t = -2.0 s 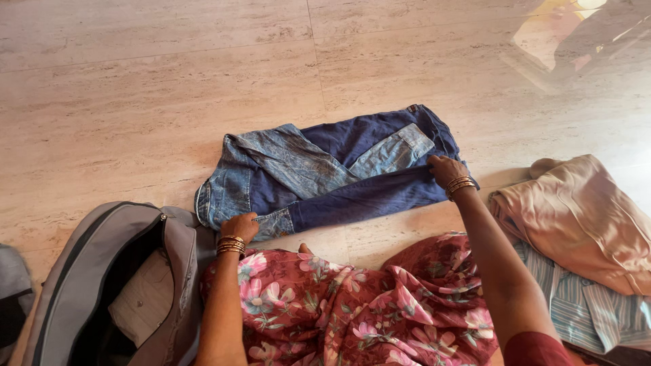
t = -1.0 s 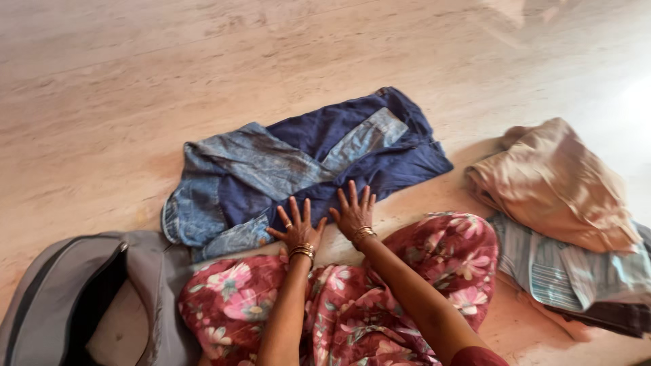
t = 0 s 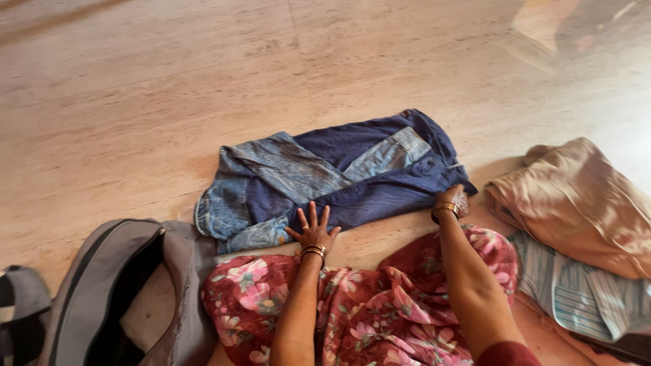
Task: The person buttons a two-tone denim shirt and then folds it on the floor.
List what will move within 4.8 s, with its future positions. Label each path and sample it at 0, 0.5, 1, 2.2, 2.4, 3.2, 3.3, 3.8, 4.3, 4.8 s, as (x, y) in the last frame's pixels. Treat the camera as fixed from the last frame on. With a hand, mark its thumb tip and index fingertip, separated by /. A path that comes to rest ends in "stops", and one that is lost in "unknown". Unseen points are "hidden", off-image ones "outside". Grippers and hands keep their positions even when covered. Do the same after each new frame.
two-tone blue denim shirt: (334, 181) (334, 182) (332, 181) (319, 181) stops
left hand: (339, 228)/(326, 206) (315, 234)/(309, 213) (262, 227)/(253, 221) (323, 227)/(313, 208) (321, 224)/(312, 205) (323, 218)/(315, 197) (317, 219)/(314, 198) (294, 230)/(287, 209) (280, 226)/(266, 212) (288, 219)/(276, 203)
right hand: (443, 194)/(451, 186) (332, 220)/(331, 201) (338, 218)/(339, 199) (346, 200)/(353, 182) (394, 176)/(410, 166) (339, 206)/(343, 188) (346, 211)/(349, 192) (347, 214)/(352, 195) (373, 207)/(386, 188) (366, 200)/(380, 184)

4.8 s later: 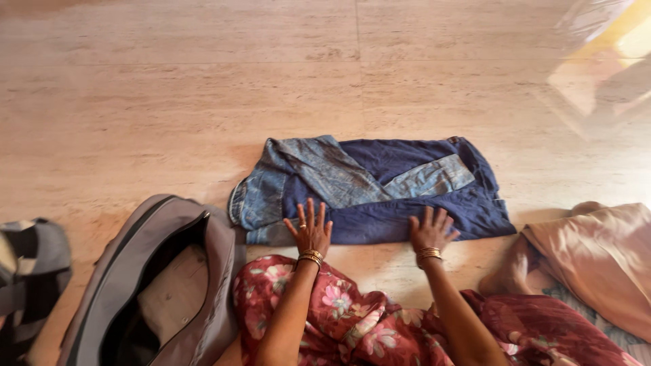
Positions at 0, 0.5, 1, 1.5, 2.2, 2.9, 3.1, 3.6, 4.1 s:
two-tone blue denim shirt: (368, 191) (368, 191) (368, 191) (368, 191) (366, 208) (370, 212) (367, 213) (386, 208) (386, 208)
left hand: (331, 221)/(322, 203) (354, 223)/(351, 203) (350, 216)/(345, 206) (293, 158)/(282, 137) (283, 216)/(285, 206) (304, 212)/(301, 202) (337, 213)/(327, 195) (354, 212)/(345, 193) (338, 211)/(331, 201)
right hand: (411, 216)/(428, 204) (463, 202)/(485, 198) (447, 192)/(453, 182) (433, 151)/(428, 128) (463, 206)/(458, 199) (465, 204)/(457, 198) (465, 210)/(462, 202) (374, 206)/(382, 188) (410, 195)/(423, 181)

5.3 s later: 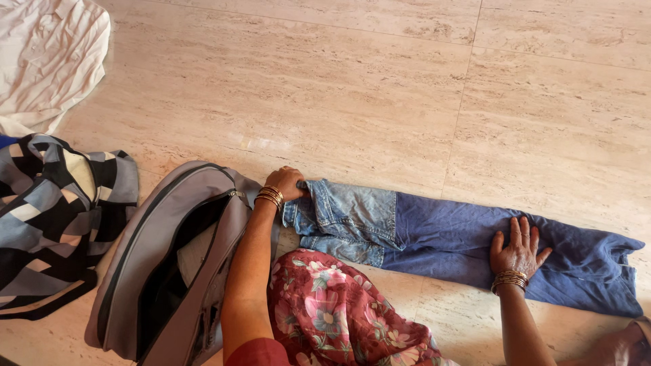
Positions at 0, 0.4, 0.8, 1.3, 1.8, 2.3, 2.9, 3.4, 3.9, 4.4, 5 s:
left hand: (305, 194)/(301, 181) (330, 177)/(326, 165) (392, 209)/(385, 185) (392, 186)/(388, 171) (429, 222)/(429, 198) (424, 218)/(423, 194) (368, 209)/(361, 185) (409, 205)/(391, 182) (430, 235)/(425, 207) (428, 232)/(422, 204) (428, 229)/(423, 202)
right hand: (499, 232)/(514, 217) (493, 228)/(508, 213) (499, 225)/(518, 208) (519, 246)/(548, 234) (456, 224)/(476, 203) (564, 228)/(594, 219) (460, 261)/(470, 243) (443, 254)/(451, 236) (441, 241)/(451, 223) (444, 231)/(466, 213) (573, 252)/(609, 244)

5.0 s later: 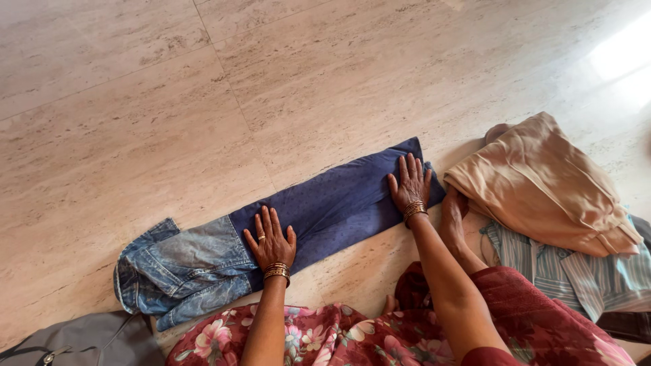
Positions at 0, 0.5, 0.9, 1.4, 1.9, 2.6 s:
two-tone blue denim shirt: (285, 234) (298, 258) (287, 273) (259, 275) (254, 279) (251, 270)
left hand: (289, 227)/(271, 208) (292, 247)/(276, 229) (307, 218)/(326, 213) (278, 237)/(299, 224) (286, 249)/(302, 231) (318, 248)/(302, 236)
right hand: (390, 175)/(404, 157) (399, 196)/(430, 188) (373, 201)/(388, 193) (310, 259)/(307, 243) (352, 223)/(328, 203) (332, 199)/(337, 189)

